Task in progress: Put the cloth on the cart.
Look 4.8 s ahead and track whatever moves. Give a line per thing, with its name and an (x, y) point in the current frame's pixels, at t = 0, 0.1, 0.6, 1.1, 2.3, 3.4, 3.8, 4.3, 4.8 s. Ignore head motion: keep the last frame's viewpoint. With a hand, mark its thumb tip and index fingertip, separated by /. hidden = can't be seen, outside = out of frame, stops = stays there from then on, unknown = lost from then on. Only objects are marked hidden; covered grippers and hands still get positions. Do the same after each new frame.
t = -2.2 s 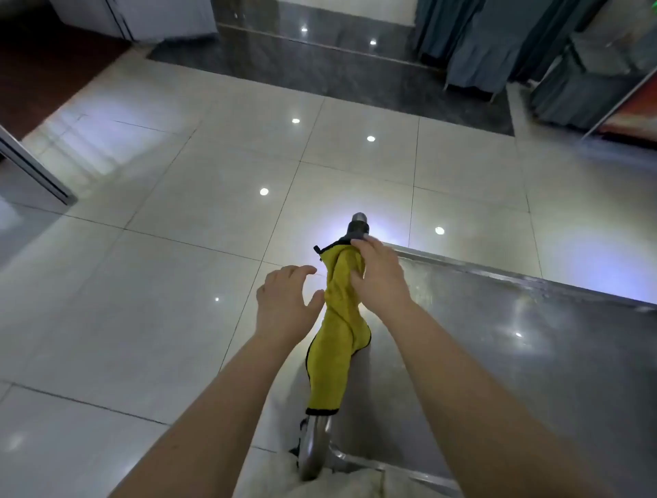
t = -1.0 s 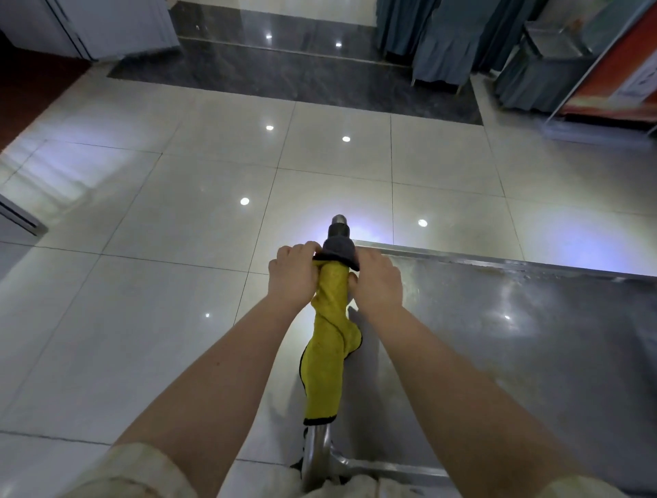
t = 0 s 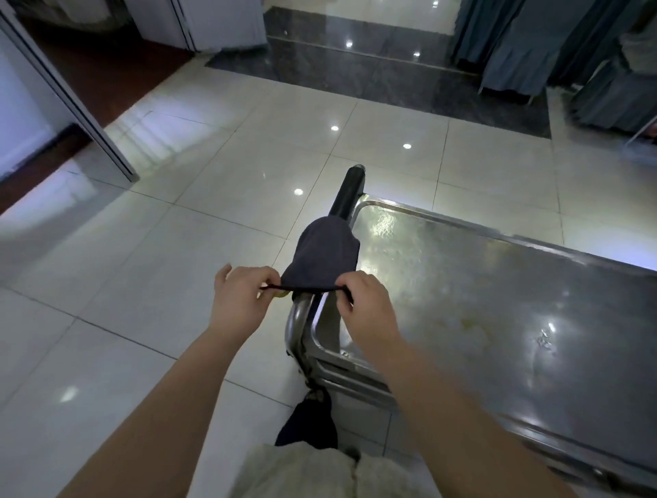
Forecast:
yellow and dark gray cloth: (323, 257) (324, 266) (317, 264) (317, 267) (598, 379) outside outside outside outside
left hand: (277, 288)/(278, 288) (275, 299)/(282, 298) (309, 228)/(317, 214) (310, 231)/(318, 222) (573, 324)/(583, 328) outside outside outside outside
right hand: (344, 292)/(338, 288) (341, 306)/(332, 300) (331, 225)/(329, 210) (322, 233)/(332, 220) outside outside outside outside outside

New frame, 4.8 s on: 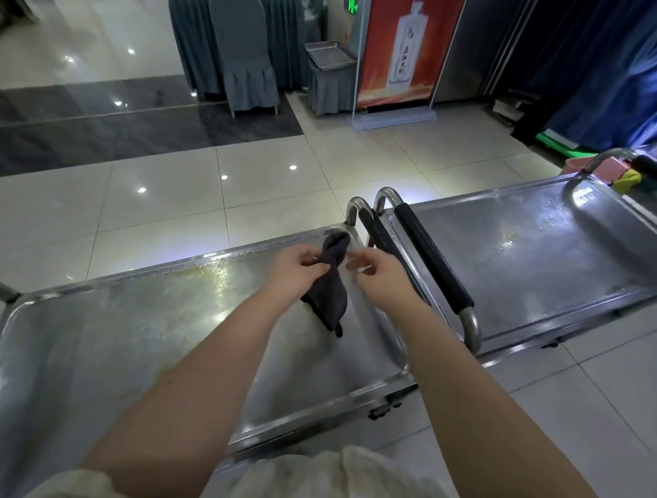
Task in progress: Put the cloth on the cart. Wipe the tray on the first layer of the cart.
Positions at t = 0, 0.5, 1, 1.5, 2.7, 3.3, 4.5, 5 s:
yellow and dark gray cloth: (328, 285) (358, 331) (357, 355) (367, 355) (330, 327) (350, 304) (257, 278) (283, 353)
left hand: (327, 267)/(326, 259) (343, 310)/(349, 304) (326, 353)/(328, 332) (290, 357)/(280, 332) (246, 321)/(246, 305) (237, 290)/(236, 277) (202, 281)/(202, 274) (243, 316)/(239, 296)
right hand: (359, 279)/(345, 256) (380, 313)/(369, 301) (366, 366)/(366, 333) (340, 362)/(348, 327) (304, 321)/(316, 294) (329, 295)/(343, 275) (228, 293)/(225, 270) (260, 379)/(245, 354)

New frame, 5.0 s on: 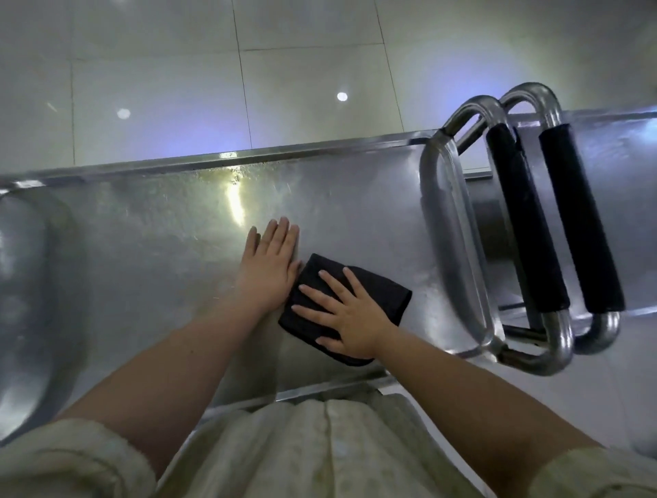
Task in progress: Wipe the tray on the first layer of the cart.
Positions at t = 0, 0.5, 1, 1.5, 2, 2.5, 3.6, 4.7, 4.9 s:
yellow and dark gray cloth: (345, 308) (361, 236) (403, 297) (422, 181) (457, 336) (436, 329) (134, 383) (184, 355) (289, 330)
left hand: (297, 255)/(291, 224) (291, 244)/(290, 224) (313, 229)/(314, 218) (322, 234)/(319, 220) (279, 245)/(275, 224) (222, 328)/(215, 293) (75, 373)/(76, 331) (10, 366)/(22, 335) (73, 345)/(78, 308)
right hand: (317, 335)/(299, 302) (329, 247)/(323, 211) (369, 300)/(379, 264) (391, 172)/(404, 143) (425, 323)/(444, 292) (406, 311)/(432, 287) (101, 382)/(112, 337) (149, 353)/(157, 314) (262, 314)/(286, 286)

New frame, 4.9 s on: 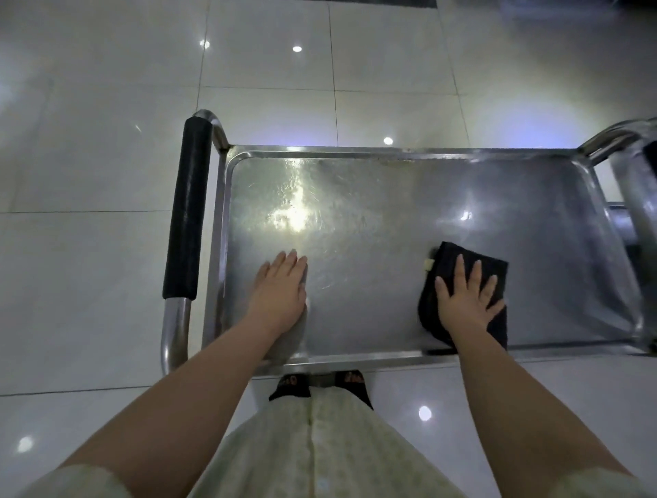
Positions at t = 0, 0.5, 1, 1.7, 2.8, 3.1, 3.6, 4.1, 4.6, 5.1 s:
yellow and dark gray cloth: (464, 296) (389, 267) (380, 228) (412, 190) (357, 199) (371, 311) (356, 182) (390, 260) (408, 220) (433, 196)
left hand: (301, 278)/(302, 251) (300, 241)/(296, 215) (302, 238)/(294, 215) (303, 237)/(292, 216) (300, 234)/(290, 209) (296, 238)/(291, 211) (295, 238)/(292, 213) (297, 235)/(291, 211) (297, 235)/(291, 212) (365, 228)/(359, 205)
right hand: (438, 279)/(461, 258) (357, 268)/(365, 237) (349, 225)/(360, 198) (383, 181)/(395, 158) (333, 216)/(321, 193) (367, 345)/(337, 332) (327, 194)/(322, 171) (376, 282)/(355, 262) (381, 230)/(376, 205) (407, 194)/(410, 171)

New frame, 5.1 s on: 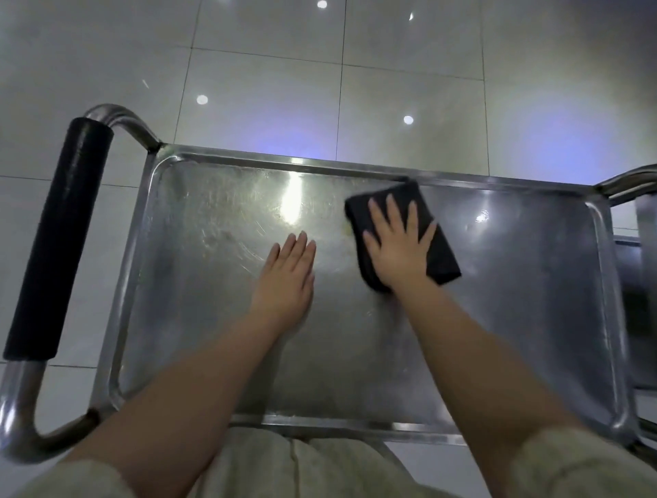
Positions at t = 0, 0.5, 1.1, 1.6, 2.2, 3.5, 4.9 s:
yellow and dark gray cloth: (400, 236) (405, 387) (433, 364) (394, 378) (238, 355) (197, 289) (322, 220)
left hand: (309, 270)/(308, 239) (313, 273)/(309, 243) (312, 273)/(308, 243) (281, 284)/(285, 250) (160, 317)/(163, 277) (62, 267)/(78, 263) (103, 205)/(123, 195)
right hand: (370, 230)/(378, 201) (366, 396)/(369, 356) (396, 367)/(406, 330) (356, 369)/(372, 336) (192, 357)/(201, 319) (162, 278)/(172, 244) (298, 199)/(326, 180)

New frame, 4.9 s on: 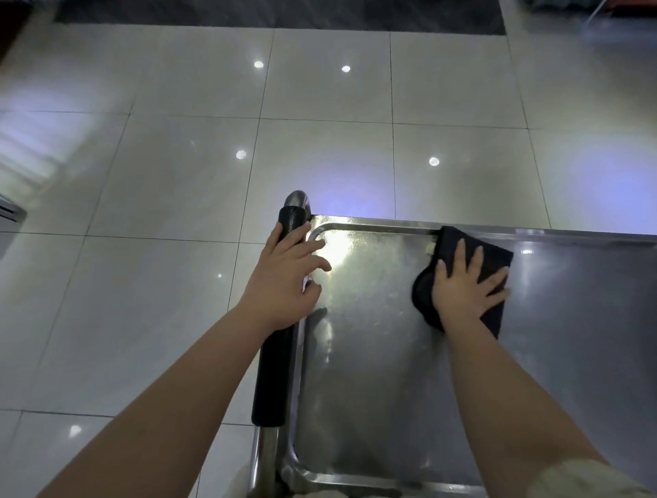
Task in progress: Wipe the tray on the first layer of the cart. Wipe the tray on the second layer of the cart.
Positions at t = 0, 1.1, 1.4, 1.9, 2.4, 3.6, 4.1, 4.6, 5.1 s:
yellow and dark gray cloth: (464, 281) (357, 388) (372, 263) (393, 342) (401, 403) (481, 470) (478, 465) outside outside
left hand: (311, 281)/(326, 271) (310, 280)/(325, 269) (310, 277)/(325, 267) (333, 284)/(344, 269) (358, 306)/(370, 291) (409, 447)/(404, 407) (460, 467)/(450, 421) outside outside
right hand: (440, 262)/(463, 244) (344, 414)/(316, 388) (337, 272)/(336, 242) (371, 363)/(352, 333) (385, 443)/(359, 407) (453, 488)/(452, 432) (506, 470)/(523, 442) outside outside

